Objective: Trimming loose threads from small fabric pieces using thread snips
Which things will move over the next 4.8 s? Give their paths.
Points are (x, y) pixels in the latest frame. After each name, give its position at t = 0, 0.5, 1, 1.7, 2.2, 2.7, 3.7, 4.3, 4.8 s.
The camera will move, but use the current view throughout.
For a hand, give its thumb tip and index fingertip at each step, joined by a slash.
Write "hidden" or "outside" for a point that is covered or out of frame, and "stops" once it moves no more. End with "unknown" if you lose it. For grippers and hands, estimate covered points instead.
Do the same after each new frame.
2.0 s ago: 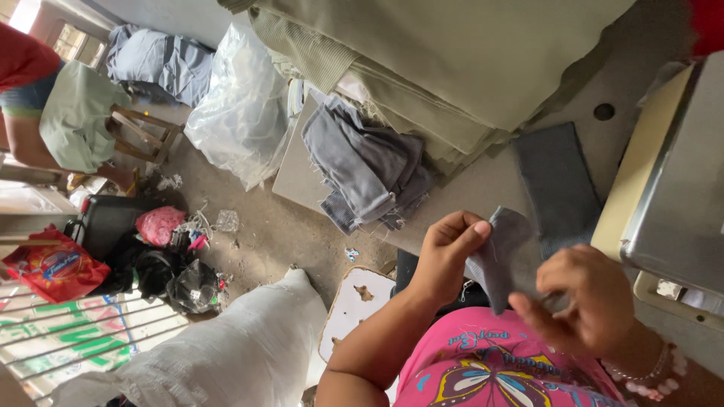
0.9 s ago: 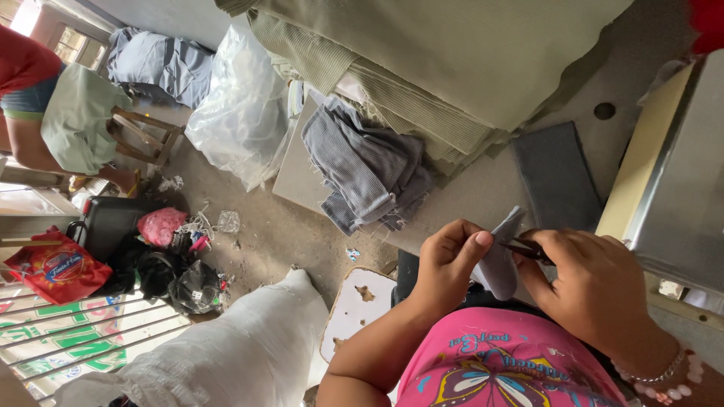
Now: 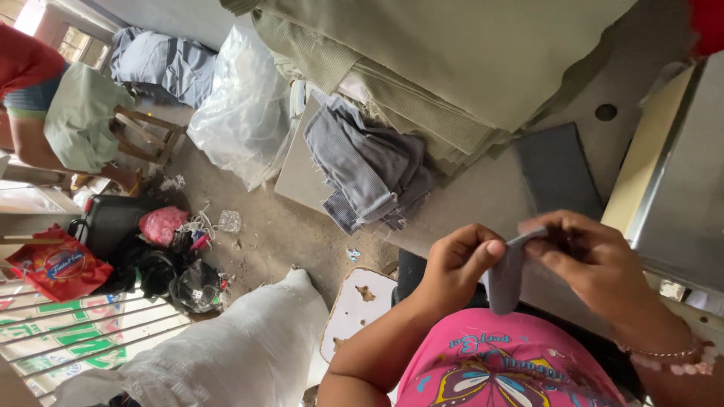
gray ribbed fabric cuff: (507, 265) (498, 256) (500, 255) (525, 257) (510, 273) (501, 254) (515, 259) (529, 266) (510, 230)
dark thread snips: (562, 241) (535, 253) (530, 252) (542, 276) (561, 241) (564, 278) (552, 285) (610, 231) (535, 257)
left hand: (497, 243)/(497, 254) (486, 234)/(483, 247) (488, 236)/(485, 249) (510, 250)/(509, 264) (503, 249)/(503, 253) (499, 243)/(494, 250) (512, 252)/(508, 251) (506, 258)/(505, 257) (485, 243)/(489, 247)
right hand: (531, 249)/(536, 223) (523, 259)/(533, 243) (519, 258)/(530, 243) (528, 274)/(543, 272) (533, 255)/(524, 224) (527, 257)/(525, 241) (525, 273)/(522, 276) (550, 241)/(552, 231) (521, 269)/(529, 238)

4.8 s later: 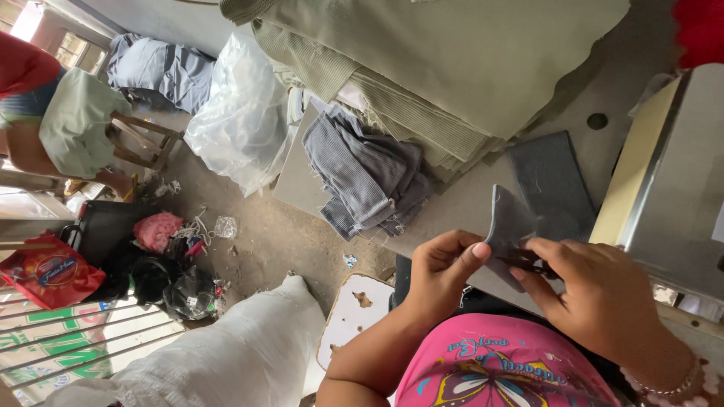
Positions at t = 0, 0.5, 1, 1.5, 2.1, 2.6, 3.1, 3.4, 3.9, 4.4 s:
gray ribbed fabric cuff: (509, 235) (505, 240) (504, 240) (518, 247) (512, 282) (511, 274) (559, 291) (511, 283) (503, 246) (502, 245)
dark thread snips: (534, 262) (528, 260) (528, 259) (528, 275) (576, 240) (553, 257) (592, 246) (620, 238) (537, 257) (534, 256)
left hand: (485, 248)/(488, 252) (483, 249)/(493, 252) (484, 249)/(497, 241) (493, 261)/(502, 265) (499, 257)/(501, 267) (494, 252)/(494, 258) (512, 284)/(514, 290) (497, 248)/(492, 255) (486, 245)/(486, 262) (488, 247)/(488, 259)
right hand: (520, 274)/(528, 244) (522, 267)/(529, 245) (524, 268)/(528, 248) (515, 276)/(530, 269) (534, 254)/(531, 202) (518, 265)/(508, 243) (626, 241)/(616, 249) (571, 236)/(611, 205) (531, 257)/(543, 253) (534, 259)/(540, 256)

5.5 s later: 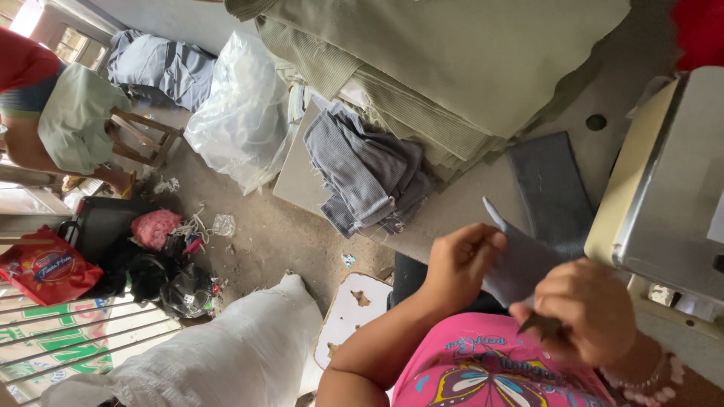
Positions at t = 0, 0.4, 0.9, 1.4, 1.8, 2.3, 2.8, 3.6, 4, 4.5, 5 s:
gray ribbed fabric cuff: (523, 260) (521, 300) (499, 258) (497, 260) (496, 259) (498, 244) (501, 245) (524, 268) (500, 264) (505, 298) (526, 302)
dark thread snips: (541, 324) (553, 247) (589, 241) (538, 259) (539, 260) (539, 259) (533, 268) (547, 330) (551, 279) (590, 254) (624, 261)
left hand: (500, 242)/(502, 251) (511, 269)/(511, 273) (488, 254)/(491, 254) (489, 255)/(489, 254) (488, 257)/(490, 252) (490, 257)/(492, 255) (493, 263)/(490, 263) (501, 243)/(498, 254) (496, 244)/(488, 258) (511, 256)/(503, 271) (518, 260)/(514, 273)
right hand: (516, 313)/(534, 305) (527, 261)/(516, 241) (551, 245)/(578, 214) (524, 268)/(534, 244) (526, 270)/(536, 243) (522, 273)/(532, 246) (519, 280)/(529, 254) (526, 324)/(549, 319) (519, 264)/(516, 245) (552, 281)/(548, 283) (595, 284)/(601, 272)

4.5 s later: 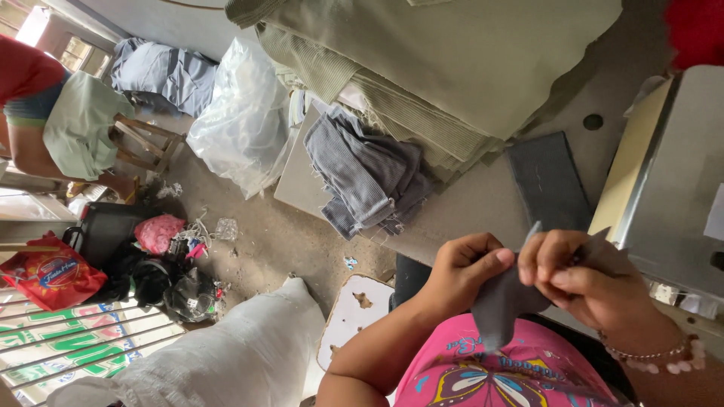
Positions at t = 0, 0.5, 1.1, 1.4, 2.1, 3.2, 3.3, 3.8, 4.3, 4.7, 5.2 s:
gray ribbed fabric cuff: (505, 296) (526, 299) (511, 297) (524, 284) (546, 237) (539, 280) (539, 276) (521, 283) (523, 269) (531, 255) (500, 265)
dark thread snips: (588, 251) (622, 258) (616, 281) (624, 276) (648, 262) (660, 261) (665, 258) (627, 261) (624, 268) (624, 237) (566, 252)
left hand: (510, 254)/(503, 269) (517, 258)/(513, 271) (498, 293)/(499, 238) (457, 287)/(480, 233) (573, 341)/(531, 264) (519, 264)/(520, 270) (521, 262)/(522, 267) (503, 251)/(506, 247) (468, 234)/(474, 252) (500, 252)/(498, 255) (501, 250)/(493, 259)
right hand: (551, 278)/(547, 280) (594, 280)/(599, 269) (588, 290)/(586, 295) (617, 284)/(606, 283) (661, 257)/(650, 251) (661, 254)/(648, 252) (622, 276)/(613, 272) (559, 267)/(557, 224) (579, 275)/(620, 296) (573, 256)/(600, 223) (526, 250)/(522, 252)

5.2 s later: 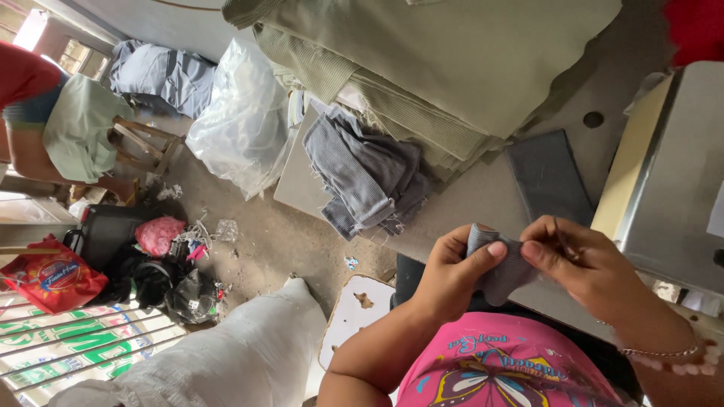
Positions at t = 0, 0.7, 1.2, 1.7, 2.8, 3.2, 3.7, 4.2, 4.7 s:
gray ribbed fabric cuff: (501, 262) (492, 247) (492, 246) (509, 244) (502, 252) (502, 252) (514, 265) (511, 269) (477, 269)
dark thread snips: (568, 249) (529, 249) (530, 251) (543, 253) (556, 261) (550, 261) (578, 267) (568, 275) (553, 273)
left hand: (502, 248)/(495, 256) (486, 234)/(485, 244) (486, 238)/(483, 247) (507, 251)/(501, 248) (506, 251)/(501, 249) (512, 257)/(507, 252) (524, 266)/(517, 248) (510, 261)/(499, 249) (445, 241)/(438, 241)
right hand: (528, 248)/(524, 249) (511, 260)/(528, 247) (510, 263)/(526, 252) (519, 266)/(529, 258) (525, 249)/(522, 244) (526, 254)/(525, 246) (550, 275)/(546, 277) (547, 266)/(550, 277) (520, 285)/(514, 270)

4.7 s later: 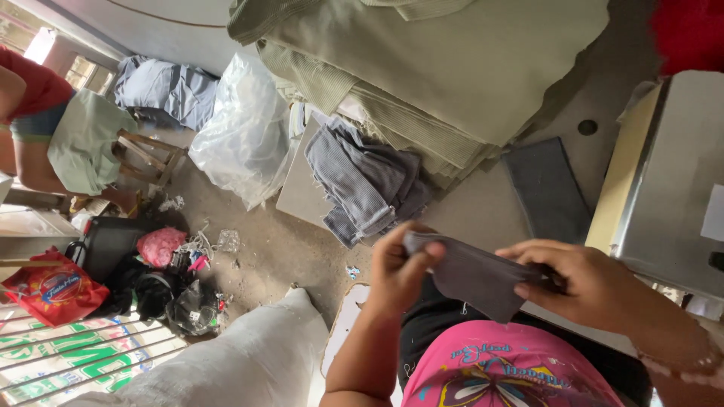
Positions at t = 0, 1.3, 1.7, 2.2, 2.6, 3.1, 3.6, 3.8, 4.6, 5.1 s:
gray ribbed fabric cuff: (475, 275) (515, 275) (508, 261) (505, 258) (513, 267) (528, 270) (517, 284) (517, 276) (500, 273) (505, 271)
dark thread snips: (550, 278) (571, 248) (549, 257) (547, 256) (560, 269) (579, 287) (561, 271) (564, 274) (628, 244) (597, 262)
left hand: (443, 248)/(436, 248) (511, 247)/(512, 250) (502, 240)/(503, 247) (504, 240)/(502, 250) (519, 250)/(516, 261) (538, 261)/(529, 270) (527, 263)/(518, 264) (526, 265)/(516, 260) (507, 250)/(496, 258) (500, 249)/(488, 255)
right hand: (518, 290)/(512, 276) (550, 262)/(557, 229) (542, 275)/(547, 242) (538, 274)/(545, 243) (542, 279)/(549, 267) (553, 290)/(567, 290) (549, 285)/(553, 258) (547, 289)/(552, 262) (583, 237)/(578, 243) (550, 256)/(563, 233)

